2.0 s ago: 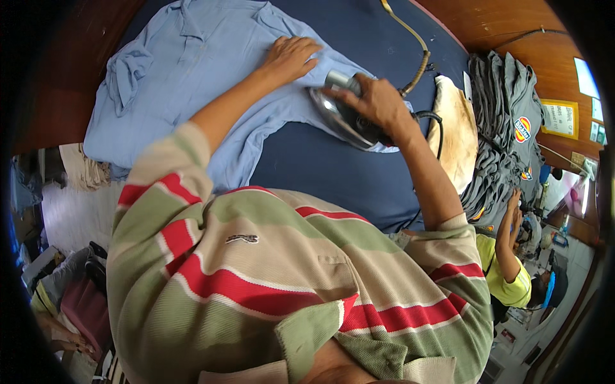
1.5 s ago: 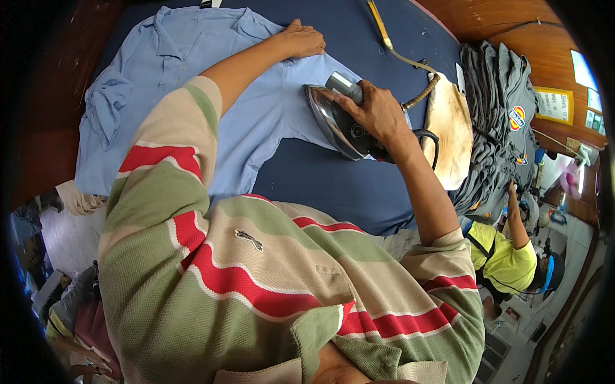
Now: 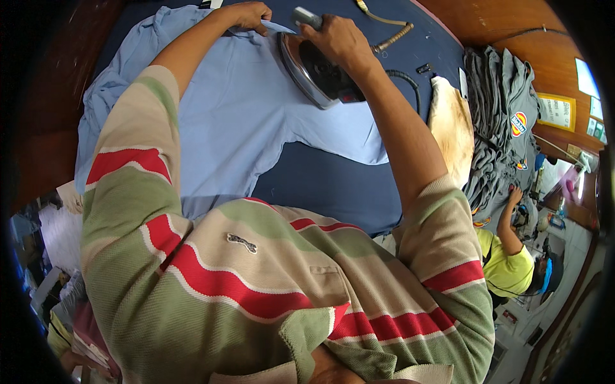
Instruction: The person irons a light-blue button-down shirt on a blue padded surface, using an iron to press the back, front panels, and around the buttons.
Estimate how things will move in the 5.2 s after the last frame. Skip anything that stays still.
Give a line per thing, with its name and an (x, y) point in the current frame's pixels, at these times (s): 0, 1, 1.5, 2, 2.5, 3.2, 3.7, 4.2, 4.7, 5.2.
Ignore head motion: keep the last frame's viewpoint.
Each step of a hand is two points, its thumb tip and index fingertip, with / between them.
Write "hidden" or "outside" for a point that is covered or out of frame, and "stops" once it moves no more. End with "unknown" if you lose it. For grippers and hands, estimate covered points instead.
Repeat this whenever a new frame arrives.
steam iron: (319, 67) (345, 136) (320, 71) (326, 74) (332, 87) (327, 66) (321, 91) (319, 84) (325, 78) (333, 76)
light-blue button-down shirt: (216, 106) (194, 110) (194, 110) (194, 110) (194, 110) (194, 100) stops
left hand: (261, 36)/(261, 24) (277, 143)/(277, 139) (280, 144)/(276, 142) (281, 144)/(277, 143) (283, 76)/(270, 70) (263, 38)/(258, 42) stops
right hand: (302, 30)/(322, 32) (341, 125)/(350, 104) (316, 40)/(321, 26) (321, 34)/(338, 39) (324, 50)/(336, 48) (316, 24)/(334, 26) (311, 59)/(329, 55) (299, 43)/(320, 46) (312, 37)/(331, 40) (320, 35)/(338, 37)

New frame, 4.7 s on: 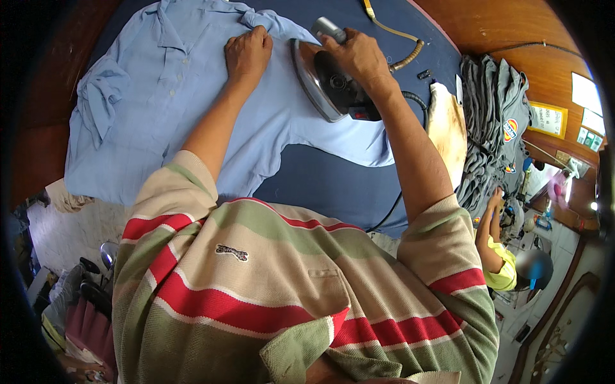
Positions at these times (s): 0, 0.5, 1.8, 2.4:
steam iron: (332, 81) (339, 82) (368, 155) (386, 179)
light-blue button-down shirt: (190, 94) (193, 97) (203, 102) (250, 111)
left hand: (267, 37)/(262, 42) (269, 36)/(263, 40) (279, 144)/(278, 138) (335, 76)/(333, 68)
right hand: (324, 39)/(340, 43) (331, 37)/(345, 39) (373, 117)/(381, 113) (399, 164)/(404, 164)

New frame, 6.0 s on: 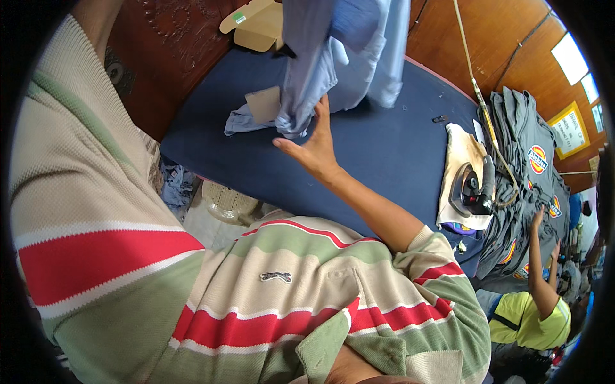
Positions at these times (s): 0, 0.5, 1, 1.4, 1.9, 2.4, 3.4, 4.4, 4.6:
light-blue button-down shirt: hidden (303, 76) (287, 47) (289, 112) (298, 115) (304, 115) (312, 122) (304, 132) (304, 132)
right hand: (281, 138)/(306, 102) (417, 67)/(414, 63) (453, 104)/(449, 78) (348, 168)/(345, 157) (329, 175)/(328, 162) (415, 115)/(417, 111) (415, 152)/(415, 151) (387, 152)/(389, 143) (394, 173)/(394, 165)

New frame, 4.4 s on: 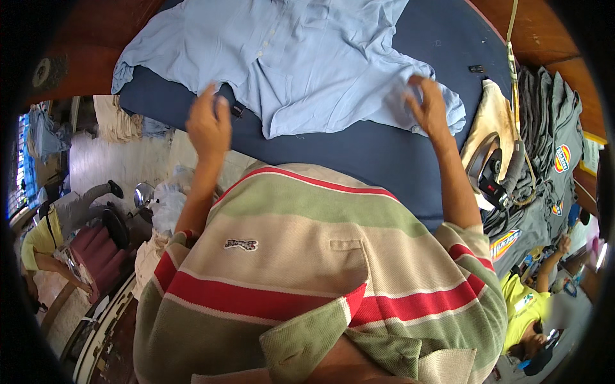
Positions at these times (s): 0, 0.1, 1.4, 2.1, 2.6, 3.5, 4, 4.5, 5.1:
light-blue button-down shirt: (293, 58) (293, 58) (299, 53) (293, 59) (289, 60) (290, 29) (291, 30) (303, 43) (303, 43)
left hand: (224, 98)/(212, 81) (198, 85)/(187, 74) (280, 100)/(277, 88) (266, 117)/(264, 102) (265, 116)/(263, 101) (377, 55)/(382, 48) (382, 47)/(382, 42) (394, 93)/(405, 75) (369, 138)/(382, 126)
right hand: (404, 96)/(409, 85) (408, 121)/(409, 112) (415, 129)/(419, 123) (397, 57)/(405, 56) (400, 133)/(407, 124) (438, 97)/(440, 94) (442, 89)/(448, 88) (425, 113)/(430, 97) (408, 140)/(412, 134)

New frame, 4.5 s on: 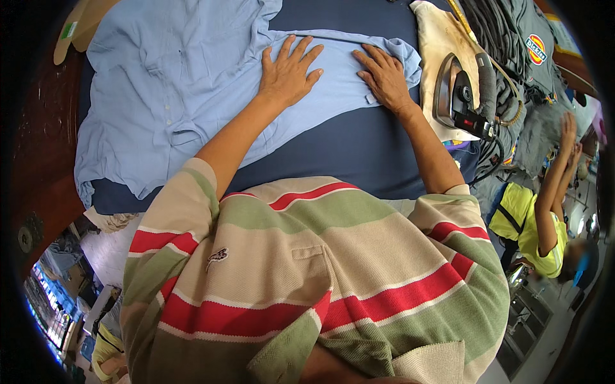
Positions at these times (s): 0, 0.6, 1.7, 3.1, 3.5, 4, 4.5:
light-blue button-down shirt: (197, 86) (197, 86) (193, 87) (195, 96) stops
left hand: (319, 71)/(322, 46) (313, 133)/(319, 115) (273, 113)/(266, 110) (262, 135)/(258, 132) (262, 151)/(255, 148) (292, 125)/(294, 102) (285, 128)/(285, 99)
right hand: (361, 75)/(358, 56) (356, 113)/(357, 104) (348, 107)/(349, 102) (354, 120)/(356, 114) (363, 127)/(356, 123) (320, 84)/(318, 64) (391, 65)/(403, 44)

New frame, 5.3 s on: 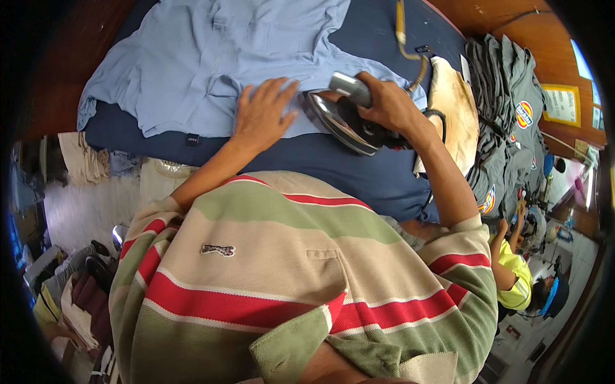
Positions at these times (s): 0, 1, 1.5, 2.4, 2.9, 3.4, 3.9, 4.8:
steam iron: (348, 119) (329, 110) (314, 120) (372, 102) (371, 89) (349, 80) (375, 103) (371, 80)
light-blue button-down shirt: (231, 62) (231, 62) (231, 62) (244, 44) (242, 37) (237, 38) (243, 37) (238, 41)
left hand: (291, 114)/(293, 84) (230, 131)/(221, 109) (229, 132)/(217, 112) (339, 62)/(336, 56) (328, 52)/(325, 44) (319, 47)/(320, 37) (318, 48)/(319, 38) (326, 51)/(321, 40)
right hand: (364, 107)/(360, 80) (333, 120)/(331, 97) (311, 125)/(322, 106) (392, 76)/(398, 86) (388, 61)/(395, 72) (363, 51)/(376, 64) (397, 74)/(405, 91) (378, 62)/(389, 67)

